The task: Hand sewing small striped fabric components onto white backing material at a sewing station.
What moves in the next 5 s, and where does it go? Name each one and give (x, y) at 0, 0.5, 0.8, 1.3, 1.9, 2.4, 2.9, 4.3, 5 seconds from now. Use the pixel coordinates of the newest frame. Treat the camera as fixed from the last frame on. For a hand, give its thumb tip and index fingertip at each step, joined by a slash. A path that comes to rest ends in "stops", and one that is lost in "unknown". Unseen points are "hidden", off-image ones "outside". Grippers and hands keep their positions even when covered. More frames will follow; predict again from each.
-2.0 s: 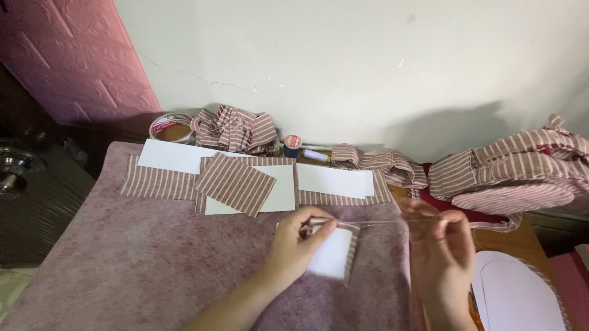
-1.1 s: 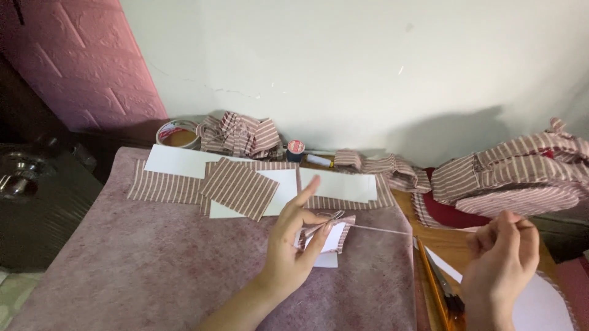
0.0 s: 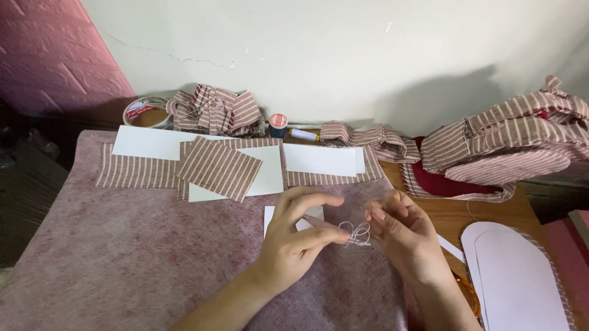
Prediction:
small striped fabric piece with white backing: (333, 232) (329, 228) (336, 237) (337, 240) (322, 228) (314, 213) (302, 198) (326, 245) (333, 249)
sewing needle with white thread: (391, 198) (392, 205) (389, 203) (393, 214) (402, 209) (395, 212) (421, 192) (388, 200) (391, 198)
left hand: (343, 237)/(346, 235) (336, 229)/(342, 231) (344, 235)/(348, 239) (344, 238)/(348, 240) (328, 220)/(326, 219) (321, 208)/(317, 209) (308, 195)/(307, 189) (330, 219)/(331, 213) (334, 218)/(335, 219)
right hand: (380, 214)/(402, 219) (364, 234)/(393, 229) (377, 215)/(397, 218) (422, 189)/(408, 191) (341, 238)/(383, 242) (348, 240)/(384, 238) (411, 205)/(432, 213) (361, 219)/(373, 204) (352, 221)/(377, 223)

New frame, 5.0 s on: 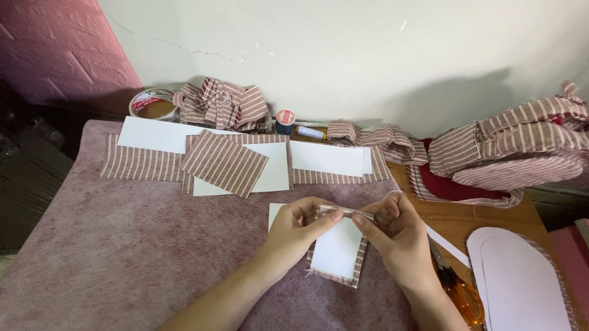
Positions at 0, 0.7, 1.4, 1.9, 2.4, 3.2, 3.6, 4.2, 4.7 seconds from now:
small striped fabric piece with white backing: (338, 247) (324, 221) (331, 233) (332, 233) (340, 228) (327, 205) (271, 166) (277, 168) (342, 261)
sewing needle with white thread: (399, 199) (419, 201) (348, 217) (350, 217) (352, 217) (343, 221) (318, 287) (372, 217) (357, 230)
left hand: (340, 216)/(340, 217) (319, 202)/(320, 196) (336, 215)/(337, 203) (337, 217)/(340, 203) (341, 231)/(347, 219) (325, 204)/(328, 201) (262, 159)/(258, 148) (267, 165)/(263, 153) (348, 238)/(349, 229)
right hand: (358, 221)/(383, 223) (431, 216)/(413, 211) (351, 234)/(348, 229) (353, 231)/(350, 228) (354, 226)/(352, 228) (349, 236)/(339, 223) (320, 310)/(306, 289) (369, 233)/(366, 211) (361, 229)/(357, 228)

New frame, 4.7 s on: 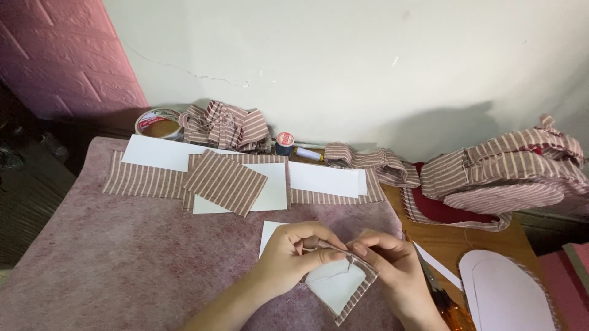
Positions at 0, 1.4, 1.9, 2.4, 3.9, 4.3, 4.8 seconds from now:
small striped fabric piece with white backing: (337, 280) (334, 280) (334, 285) (331, 291) (332, 289) (331, 293) (330, 276)
sewing needle with white thread: (352, 250) (419, 223) (438, 220) (399, 220) (373, 236) (384, 227) (391, 220)
left hand: (343, 258)/(343, 249) (337, 251)/(339, 247) (342, 252)/(342, 250) (344, 259)/(345, 253) (344, 256)/(346, 252) (346, 263)/(346, 258) (338, 244)/(338, 244)
right hand: (356, 250)/(351, 249) (428, 217)/(424, 218) (445, 217)/(449, 234) (379, 239)/(397, 245) (361, 246)/(365, 257) (360, 247)/(384, 253) (368, 243)/(386, 240)

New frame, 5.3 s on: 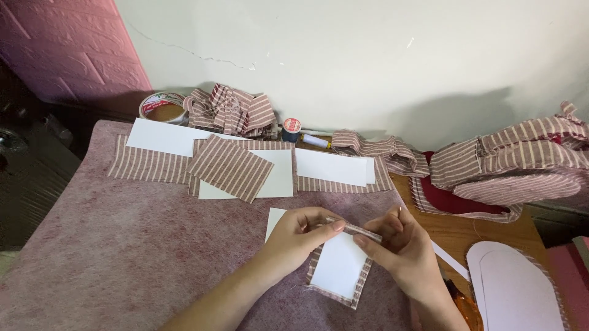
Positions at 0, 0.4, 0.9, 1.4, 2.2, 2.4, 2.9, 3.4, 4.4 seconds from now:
small striped fabric piece with white backing: (340, 264) (337, 264) (339, 262) (337, 264) (345, 244) (347, 245) (341, 260) (345, 239) (355, 239)
sewing needle with white thread: (399, 212) (399, 213) (401, 212) (400, 215) (412, 223) (407, 224) (398, 221) (396, 215) (375, 251)
left hand: (343, 227)/(346, 233) (340, 223)/(346, 232) (343, 229)/(335, 236) (347, 234)/(348, 232) (347, 241)/(350, 233) (347, 239)/(349, 234) (349, 238)/(350, 230) (342, 229)/(347, 228) (352, 249)/(356, 248)
right hand: (360, 241)/(394, 236) (360, 239)/(392, 235) (361, 237)/(379, 231) (360, 240)/(387, 237) (362, 253)/(402, 257) (362, 247)/(402, 260) (359, 242)/(396, 243) (413, 212)/(390, 209) (390, 249)/(386, 251)

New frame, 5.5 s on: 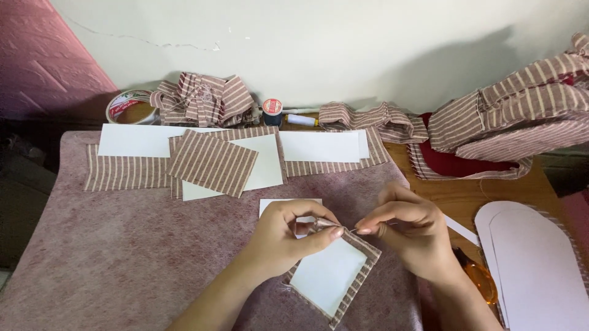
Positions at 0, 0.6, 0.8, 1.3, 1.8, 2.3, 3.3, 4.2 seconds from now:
small striped fabric piece with white backing: (331, 273) (335, 276) (329, 267) (330, 266) (333, 262) (281, 239) (332, 252) (338, 260)
sewing needle with white thread: (354, 231) (351, 228) (347, 217) (350, 220) (347, 215) (394, 188) (341, 209) (346, 219)
left hand: (341, 236)/(342, 230) (343, 236)/(343, 235) (336, 225)/(337, 222) (340, 227)/(337, 225) (340, 226)/(337, 222) (280, 190)/(294, 198) (338, 218)/(336, 213) (341, 220)/(339, 220)
right hand: (362, 225)/(362, 228) (357, 230)/(356, 231) (351, 228)/(347, 219) (351, 229)/(350, 221) (351, 233)/(347, 218) (409, 184)/(388, 187) (344, 221)/(344, 209) (358, 215)/(355, 225)

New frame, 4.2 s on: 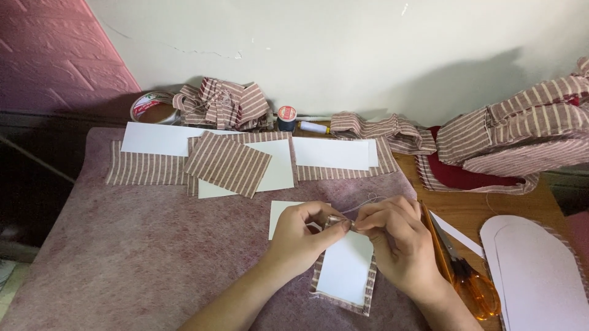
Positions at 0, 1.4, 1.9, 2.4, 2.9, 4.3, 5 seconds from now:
small striped fabric piece with white backing: (345, 265) (351, 269) (347, 257) (346, 264) (347, 247) (320, 193) (277, 170)
sewing needle with white thread: (355, 225) (361, 224) (375, 196) (352, 226) (410, 199) outside (576, 220)
left hand: (349, 226)/(347, 227) (351, 232)/(353, 225) (346, 222)/(345, 220) (351, 227)/(347, 226) (346, 221)/(348, 217) (310, 191)/(307, 192) (259, 164)/(256, 158)
right hand: (366, 222)/(364, 232) (368, 233)/(359, 225) (387, 214)/(374, 190) (365, 223)/(356, 233) (412, 212)/(415, 214) (570, 191)/(570, 209) (585, 214)/(586, 226)

